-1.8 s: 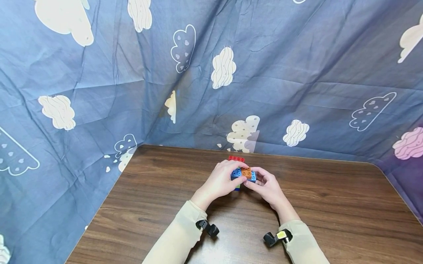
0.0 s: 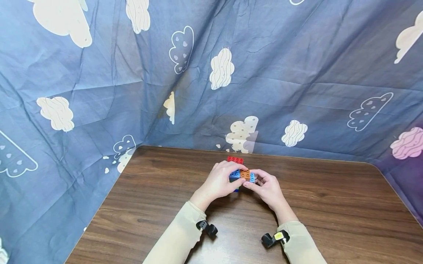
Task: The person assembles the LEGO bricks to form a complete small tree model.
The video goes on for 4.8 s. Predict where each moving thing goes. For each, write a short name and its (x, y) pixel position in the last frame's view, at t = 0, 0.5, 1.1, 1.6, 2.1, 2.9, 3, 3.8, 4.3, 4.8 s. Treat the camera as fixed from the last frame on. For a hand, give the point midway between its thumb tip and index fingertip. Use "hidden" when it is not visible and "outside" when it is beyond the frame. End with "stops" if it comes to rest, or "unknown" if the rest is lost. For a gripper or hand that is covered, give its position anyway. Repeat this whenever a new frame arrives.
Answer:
left hand: (252, 174) (251, 173) (245, 175) (245, 175) (245, 175) (243, 177) (240, 172) (235, 156) (242, 160) (235, 160)

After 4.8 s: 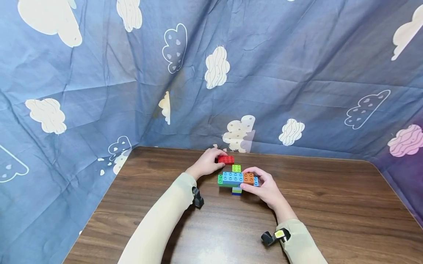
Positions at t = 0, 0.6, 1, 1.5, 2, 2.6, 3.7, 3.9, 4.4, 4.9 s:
red rectangular LEGO brick: (226, 159) (223, 155) (223, 152) (222, 151) (231, 164) (235, 171) (237, 174) stops
left hand: (232, 160) (230, 155) (229, 154) (229, 153) (237, 165) (241, 171) (243, 174) stops

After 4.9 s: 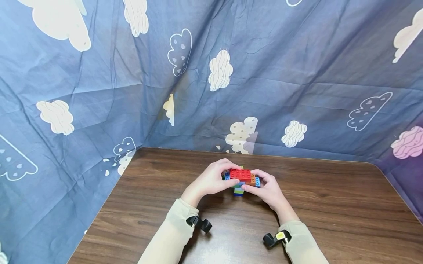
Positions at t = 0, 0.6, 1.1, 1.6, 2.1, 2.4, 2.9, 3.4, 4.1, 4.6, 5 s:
multicolored LEGO tree model: (240, 185) (240, 185) (240, 184) (240, 184) (240, 184) (240, 184) (240, 184) (237, 185) (232, 186) stops
red rectangular LEGO brick: (241, 175) (241, 174) (241, 174) (240, 174) (241, 174) (241, 174) (241, 174) (237, 175) (232, 177) stops
left hand: (247, 176) (245, 175) (244, 174) (244, 175) (244, 175) (244, 175) (244, 174) (241, 177) (236, 178) stops
right hand: (251, 180) (256, 173) (255, 173) (255, 173) (254, 173) (254, 173) (254, 174) (254, 173) (257, 167) (248, 168) (246, 169)

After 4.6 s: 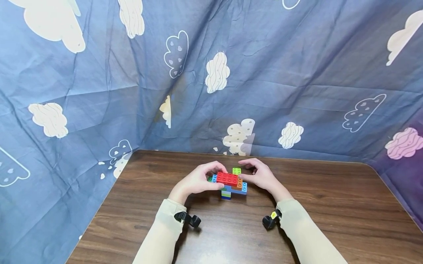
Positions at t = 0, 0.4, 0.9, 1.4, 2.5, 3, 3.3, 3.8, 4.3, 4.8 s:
multicolored LEGO tree model: (228, 188) (228, 188) (227, 187) (230, 182) (240, 182) stops
red rectangular LEGO brick: (227, 179) (227, 179) (227, 178) (230, 174) (238, 173) stops
lime green square LEGO brick: (237, 171) (236, 170) (241, 168) (247, 165) (245, 166) (242, 167) stops
left hand: (232, 180) (232, 180) (232, 179) (235, 175) (244, 173) stops
right hand: (246, 169) (243, 171) (248, 168) (253, 164) (250, 166) (248, 167) stops

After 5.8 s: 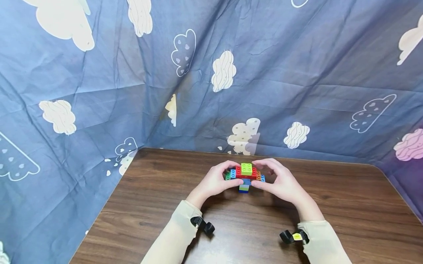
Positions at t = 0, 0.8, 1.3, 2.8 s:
left hand: (248, 173) (238, 177) stops
right hand: (259, 172) (265, 179) stops

